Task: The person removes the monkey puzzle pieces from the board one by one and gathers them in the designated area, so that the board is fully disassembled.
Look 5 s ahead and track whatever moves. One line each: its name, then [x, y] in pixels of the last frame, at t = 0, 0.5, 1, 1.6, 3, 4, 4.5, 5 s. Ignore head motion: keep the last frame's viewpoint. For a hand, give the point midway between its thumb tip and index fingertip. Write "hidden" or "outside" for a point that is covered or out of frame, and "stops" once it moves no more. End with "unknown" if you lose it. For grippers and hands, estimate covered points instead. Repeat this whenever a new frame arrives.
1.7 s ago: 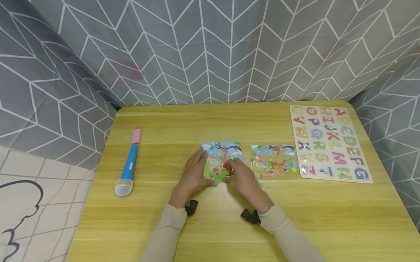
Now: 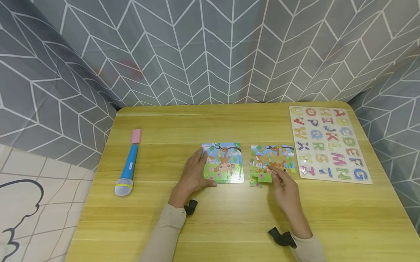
green jigsaw edge piece with part of monkey face: [265, 175] [273, 181] [272, 182] [272, 182] [275, 184] stops
right hand: [270, 171] [279, 175] [277, 176] [278, 179] [279, 188] [233, 175] stops

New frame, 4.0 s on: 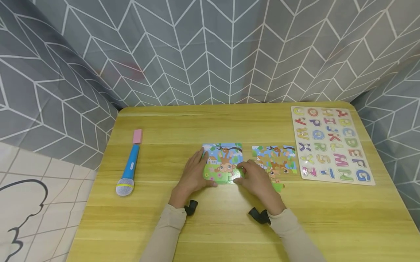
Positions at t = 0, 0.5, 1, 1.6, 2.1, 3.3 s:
green jigsaw corner piece with flower: [236, 175] [236, 174] [233, 174] [239, 175] [258, 178] hidden
right hand: [234, 175] [233, 176] [231, 177] [239, 172] [260, 174] unknown

